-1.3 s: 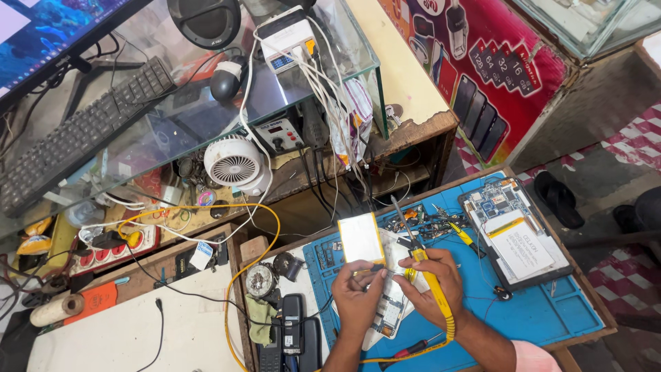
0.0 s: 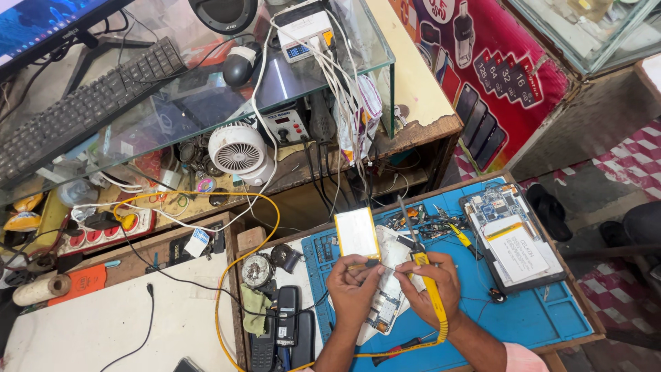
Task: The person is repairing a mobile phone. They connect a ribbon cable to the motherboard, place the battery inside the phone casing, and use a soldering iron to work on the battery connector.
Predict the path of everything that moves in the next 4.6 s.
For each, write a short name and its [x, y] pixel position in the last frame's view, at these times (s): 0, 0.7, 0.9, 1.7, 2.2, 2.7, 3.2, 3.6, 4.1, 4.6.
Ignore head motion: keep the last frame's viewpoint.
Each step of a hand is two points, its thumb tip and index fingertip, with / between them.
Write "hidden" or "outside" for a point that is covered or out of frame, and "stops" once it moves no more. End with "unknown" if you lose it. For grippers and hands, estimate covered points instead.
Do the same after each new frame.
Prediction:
flat silver battery with yellow edges: [357, 235] [359, 236] [359, 239] [351, 259] stops
left hand: [378, 270]/[366, 260] [379, 269]/[367, 260] [380, 268]/[357, 249] [380, 270]/[360, 250] [380, 274]/[367, 257] stops

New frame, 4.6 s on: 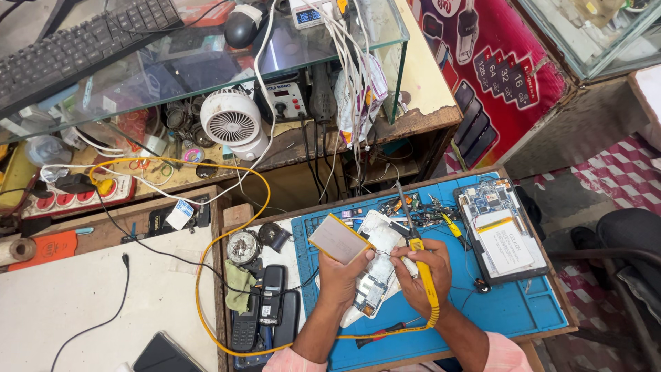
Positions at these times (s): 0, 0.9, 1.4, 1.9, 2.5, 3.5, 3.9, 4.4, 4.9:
left hand: [372, 253]/[356, 235] [371, 252]/[357, 233] [376, 258]/[362, 236] [376, 249]/[360, 231] [385, 263]/[371, 236] [380, 257]/[356, 227] [377, 255]/[361, 237] [373, 251]/[356, 234] [373, 247]/[355, 230]

